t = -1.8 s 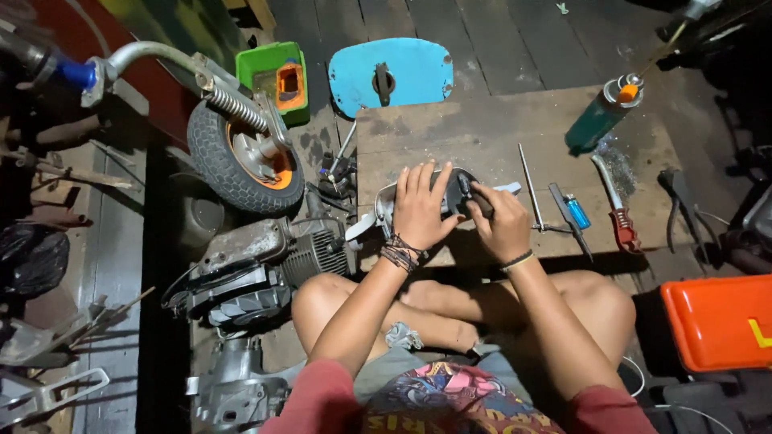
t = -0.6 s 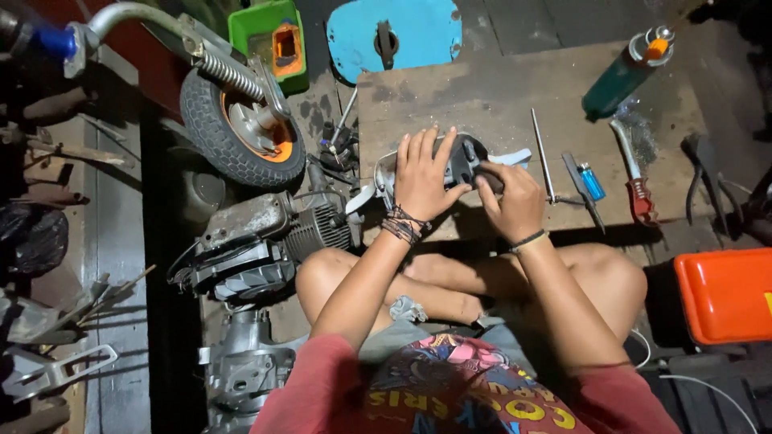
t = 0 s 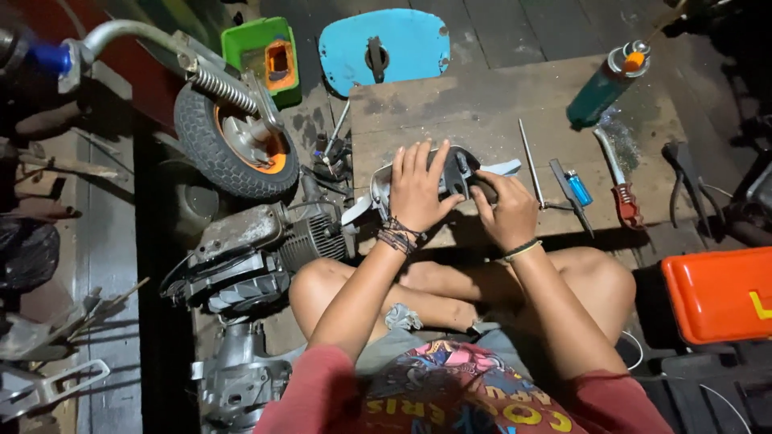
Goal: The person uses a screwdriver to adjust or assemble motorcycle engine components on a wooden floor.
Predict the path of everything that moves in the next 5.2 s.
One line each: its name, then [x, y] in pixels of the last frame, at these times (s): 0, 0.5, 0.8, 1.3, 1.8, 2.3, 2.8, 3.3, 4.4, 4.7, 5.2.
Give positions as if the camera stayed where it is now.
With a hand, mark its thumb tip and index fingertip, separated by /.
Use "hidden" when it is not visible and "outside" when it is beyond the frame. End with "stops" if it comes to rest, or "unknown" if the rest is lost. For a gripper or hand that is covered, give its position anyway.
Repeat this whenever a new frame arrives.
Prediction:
small dark hand tool: [485, 189] [485, 197] [488, 209] [482, 203] [486, 204] stops
right hand: [474, 189]/[478, 175] [474, 197]/[477, 183] [478, 208]/[481, 190] [472, 203]/[475, 184] [476, 204]/[478, 185] [474, 206]/[474, 187] [472, 208]/[474, 190] [470, 210]/[472, 193] [471, 208]/[471, 189] [469, 210]/[469, 192] [475, 209]/[475, 191]

